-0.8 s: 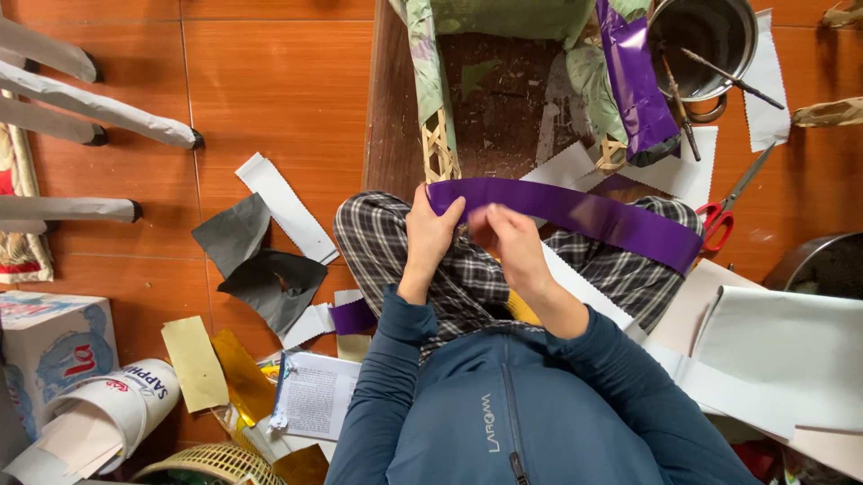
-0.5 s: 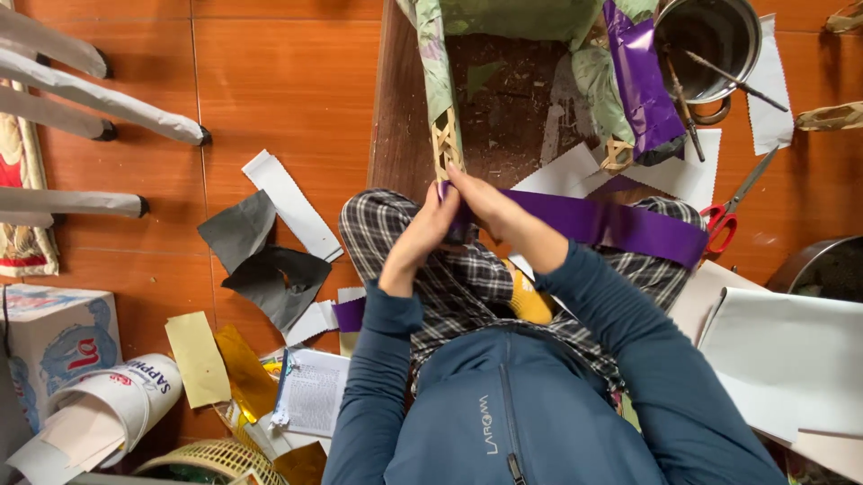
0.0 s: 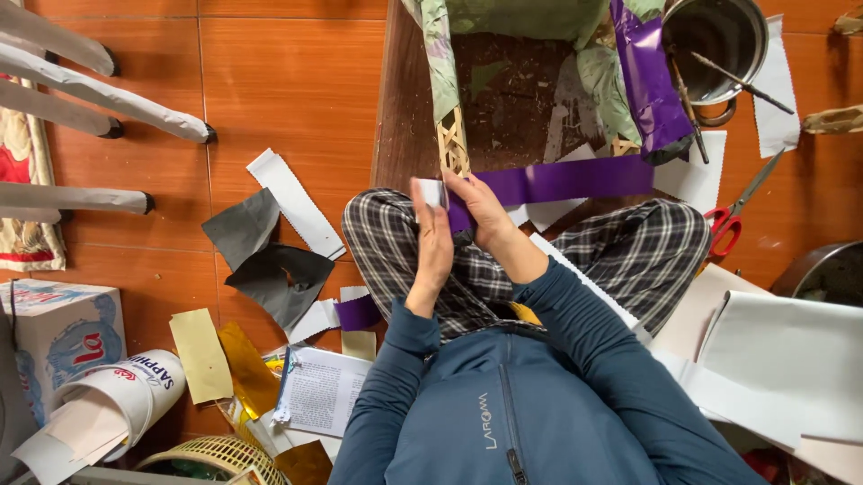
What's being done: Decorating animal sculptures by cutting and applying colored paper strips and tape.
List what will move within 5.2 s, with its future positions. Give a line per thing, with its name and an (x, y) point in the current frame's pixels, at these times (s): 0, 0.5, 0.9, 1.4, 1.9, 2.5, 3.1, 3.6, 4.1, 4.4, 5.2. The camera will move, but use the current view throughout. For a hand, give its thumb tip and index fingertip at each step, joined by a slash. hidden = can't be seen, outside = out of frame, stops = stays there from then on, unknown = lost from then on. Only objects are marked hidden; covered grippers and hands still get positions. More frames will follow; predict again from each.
long purple paper strip with white backing: (539, 183) (355, 47) (489, 167) (475, 172) (469, 168) (478, 171) (360, 114) (496, 157) (479, 134) (478, 136) (450, 41)
left hand: (434, 204)/(410, 179) (429, 75)/(425, 37) (447, 188)/(440, 144) (429, 238)/(418, 199) (462, 187)/(425, 161) (455, 190)/(421, 158) (379, 114)/(344, 90) (458, 150)/(416, 125) (456, 172)/(418, 146) (458, 178)/(425, 150) (487, 92)/(472, 45)
right hand: (444, 173)/(447, 174) (434, 203)/(452, 154) (465, 169)/(464, 169) (458, 171)/(458, 175) (467, 163)/(468, 176) (427, 173)/(431, 167) (419, 175)/(443, 137) (464, 158)/(467, 174) (462, 168)/(457, 184) (416, 144)/(433, 131) (444, 173)/(451, 131)

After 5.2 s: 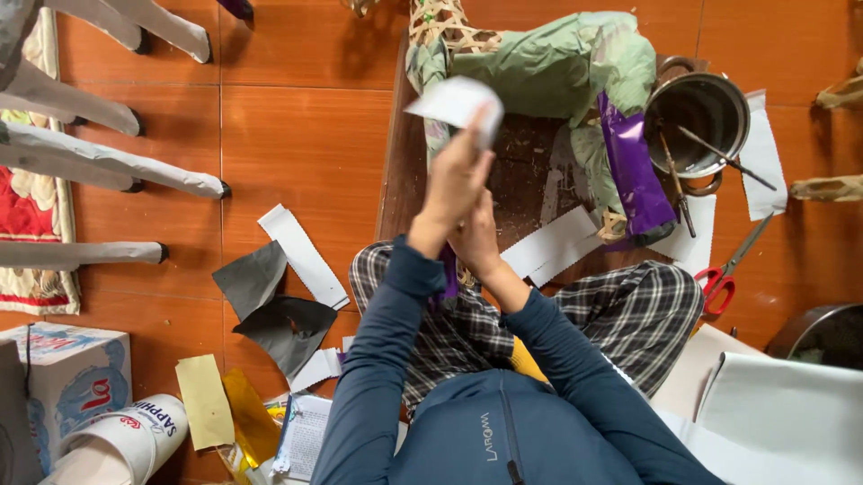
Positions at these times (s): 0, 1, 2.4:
long purple paper strip with white backing: (456, 105) (491, 175) (481, 147)
left hand: (490, 150)/(475, 110) (470, 200)/(433, 171) (476, 165)/(460, 108)
right hand: (449, 221)/(456, 182) (466, 191)/(463, 204) (467, 172)/(457, 169)

